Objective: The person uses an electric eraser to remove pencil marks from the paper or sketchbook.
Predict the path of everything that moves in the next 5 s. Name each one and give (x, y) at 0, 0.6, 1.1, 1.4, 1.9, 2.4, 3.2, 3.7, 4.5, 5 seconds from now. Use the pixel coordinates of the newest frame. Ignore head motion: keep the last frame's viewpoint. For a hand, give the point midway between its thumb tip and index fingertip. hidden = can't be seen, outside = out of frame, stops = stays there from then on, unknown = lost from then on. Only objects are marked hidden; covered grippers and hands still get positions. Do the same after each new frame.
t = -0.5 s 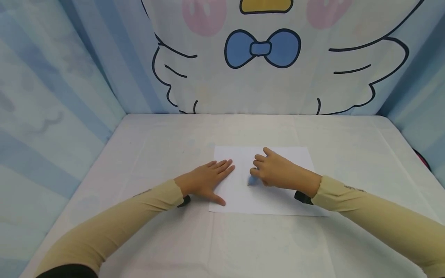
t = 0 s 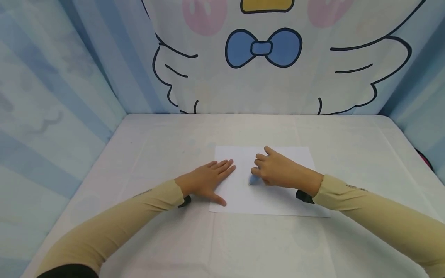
blue electric eraser: (254, 179) (257, 174) (259, 177) (255, 180) (257, 177) (264, 174) (276, 172) (288, 172) (288, 176) (293, 173)
right hand: (262, 171) (263, 171) (265, 170) (263, 171) (264, 171) (271, 170) (284, 168) (295, 170) (296, 171) (301, 170)

